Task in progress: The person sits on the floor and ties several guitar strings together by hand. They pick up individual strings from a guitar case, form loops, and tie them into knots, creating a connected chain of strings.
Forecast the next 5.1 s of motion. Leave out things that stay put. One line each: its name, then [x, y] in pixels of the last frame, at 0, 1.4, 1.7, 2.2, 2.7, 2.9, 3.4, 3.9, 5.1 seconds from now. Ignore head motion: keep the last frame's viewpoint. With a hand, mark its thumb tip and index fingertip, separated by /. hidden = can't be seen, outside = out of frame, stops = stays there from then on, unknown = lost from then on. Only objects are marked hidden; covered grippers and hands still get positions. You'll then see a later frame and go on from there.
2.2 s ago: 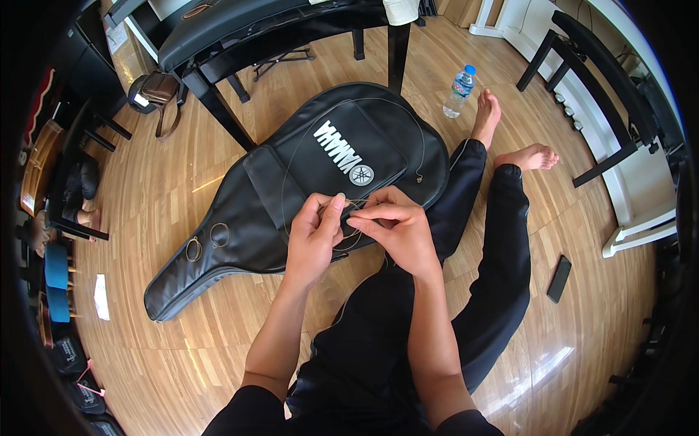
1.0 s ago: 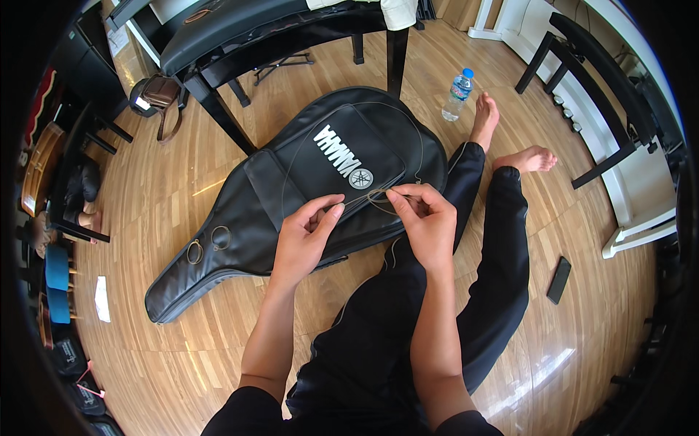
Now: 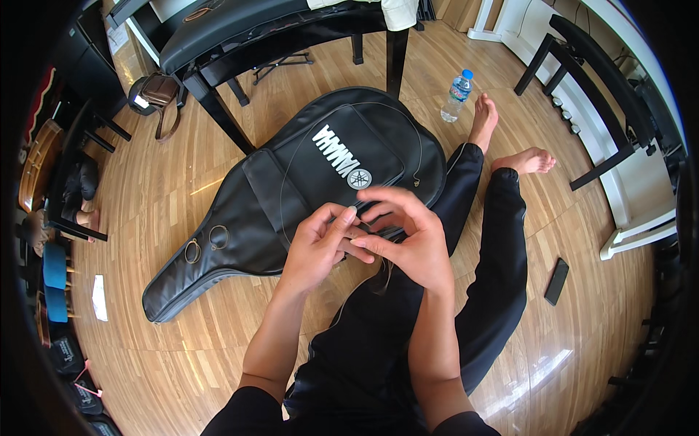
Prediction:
bronze guitar string: [380, 262] [342, 106] stops
guitar string with green end: [217, 237] [217, 237] [217, 237] [217, 237] [217, 237] [217, 226] [371, 185] [401, 204] [396, 210]
left hand: [346, 209]/[356, 221] [272, 184]/[280, 181] [291, 180]/[282, 180] [220, 193]/[217, 198] [212, 232]/[207, 232] [208, 225]/[205, 227] [355, 182]/[354, 183] [381, 201]/[384, 198] [382, 223]/[385, 201]
right hand: [359, 238]/[367, 191] [427, 136]/[425, 130] [420, 138]/[422, 136] [450, 141]/[454, 136] [443, 186]/[444, 180] [438, 193]/[438, 187] [390, 181]/[383, 175] [419, 202]/[419, 192] [400, 216]/[407, 194]

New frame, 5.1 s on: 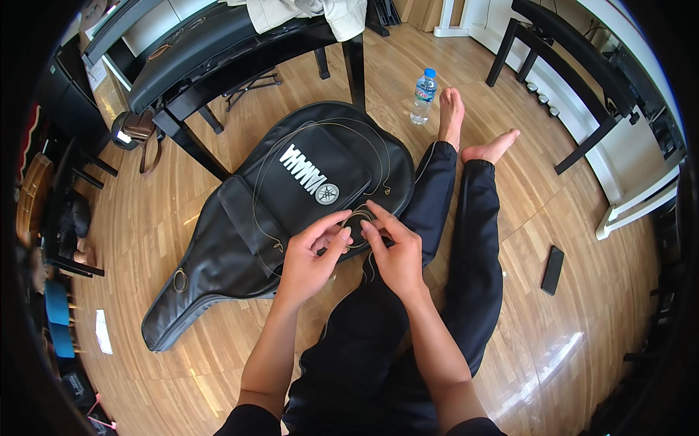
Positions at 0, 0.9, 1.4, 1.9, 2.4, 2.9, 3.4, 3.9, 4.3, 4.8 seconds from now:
guitar string with green end: [358, 221] [363, 222] [367, 218] [367, 218] [349, 222] [362, 216] [364, 210] [348, 211] [329, 173] [353, 162]
left hand: [347, 235]/[348, 213] [342, 235]/[333, 204] [354, 242]/[340, 204] [344, 233]/[345, 216] [341, 230]/[336, 217] [340, 230]/[346, 215] [349, 242]/[353, 229] [331, 231]/[337, 224] [261, 208]/[261, 192] [244, 229]/[247, 212]
right hand: [366, 226]/[371, 204] [380, 218]/[370, 212] [387, 215]/[375, 211] [387, 215]/[374, 214] [371, 226]/[361, 218] [377, 220]/[367, 214] [378, 220]/[375, 203] [376, 221]/[369, 210] [399, 215]/[395, 214] [482, 199]/[473, 197]

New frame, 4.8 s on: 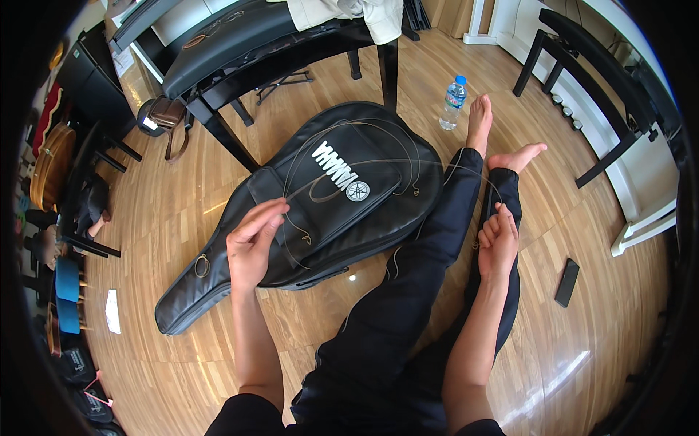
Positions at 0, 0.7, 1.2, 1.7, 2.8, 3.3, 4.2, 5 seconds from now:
guitar string with green end: [388, 161] [446, 185] [435, 220] [426, 222] [427, 211] [425, 212] [408, 209] [414, 217]
left hand: [276, 219]/[281, 202] [422, 260]/[414, 230] [417, 222]/[425, 226] [421, 219]/[429, 227] [417, 260]/[418, 248] [425, 270]/[422, 265] [408, 218]/[413, 218] [378, 195]/[385, 198]
right hand: [506, 207]/[497, 204] [498, 207]/[489, 204] [482, 209]/[479, 207] [431, 230]/[426, 232] [432, 219]/[422, 223] [426, 219]/[419, 230] [417, 223]/[417, 218] [441, 212]/[435, 214]

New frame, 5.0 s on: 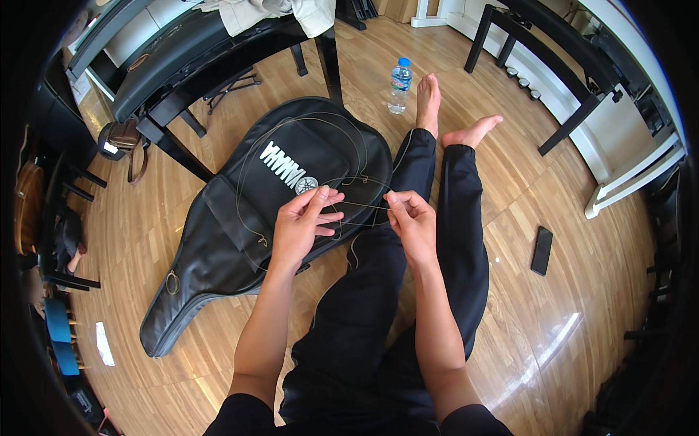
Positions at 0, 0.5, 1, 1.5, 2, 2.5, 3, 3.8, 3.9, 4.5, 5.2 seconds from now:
guitar string with green end: [363, 205] [364, 206] [403, 179] [428, 249] [331, 158] [299, 123] [299, 124] [314, 111] [311, 110] [310, 124] [307, 118]
left hand: [322, 187]/[332, 190] [325, 197]/[333, 209] [335, 204]/[327, 184] [392, 288]/[399, 279] [187, 198]/[198, 190] [203, 187]/[212, 176] [215, 180]/[222, 173] [189, 233]/[192, 230] [186, 225]/[190, 222] [240, 174]/[240, 172] [215, 205]/[211, 211]
right hand: [390, 196]/[385, 199] [392, 196]/[390, 198] [378, 208]/[369, 215] [487, 190]/[473, 192] [472, 187]/[461, 183] [381, 156]/[372, 163] [366, 140]/[363, 137] [432, 82]/[419, 72] [428, 86]/[415, 78] [371, 146]/[368, 144] [355, 159]/[366, 149]

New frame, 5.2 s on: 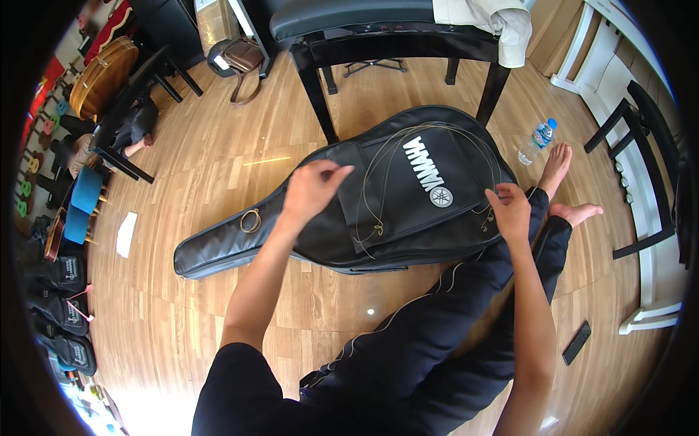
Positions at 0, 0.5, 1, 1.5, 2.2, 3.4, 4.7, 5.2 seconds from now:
guitar string with red end: [250, 221] [250, 218] [374, 198] [471, 226] [483, 235] [488, 232] [486, 225] [487, 231]
left hand: [344, 171]/[333, 174] [257, 224]/[255, 223] [357, 190]/[367, 192] [454, 202]/[468, 207] [460, 217]/[466, 223] [471, 213]/[478, 203] [468, 207]/[480, 216] [466, 207]/[475, 214]
right hand: [489, 192]/[499, 187] [506, 199]/[511, 194] [479, 210]/[481, 199] [483, 227]/[479, 217] [482, 231]/[477, 219] [493, 226]/[489, 217] [499, 220]/[502, 202] [499, 221]/[492, 212]

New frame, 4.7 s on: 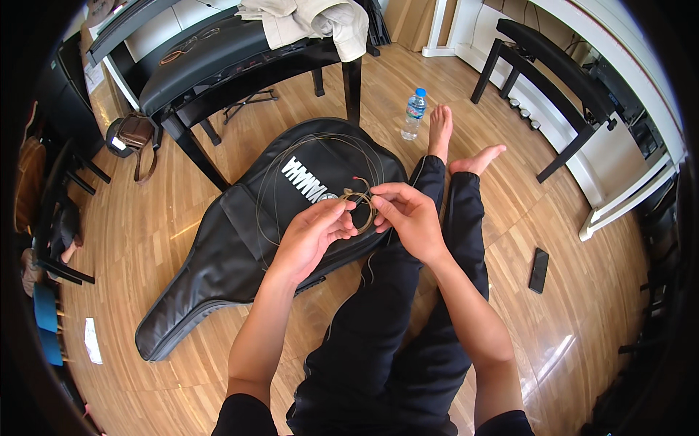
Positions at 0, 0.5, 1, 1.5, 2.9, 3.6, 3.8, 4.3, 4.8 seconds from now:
guitar string with red end: [357, 211] [362, 216] [365, 219] [372, 223] [373, 227] [372, 231] stops
left hand: [336, 202]/[355, 205] [336, 203]/[352, 205] [340, 205]/[353, 202] [351, 209]/[353, 201] [348, 216]/[356, 210] [350, 215]/[357, 219] stops
right hand: [376, 201]/[375, 184] [376, 202]/[369, 196] [381, 197]/[367, 201] [379, 200]/[365, 214] [377, 204]/[366, 210] [372, 212]/[363, 211] [371, 212]/[362, 208] [374, 217]/[365, 212] [379, 210]/[369, 209]

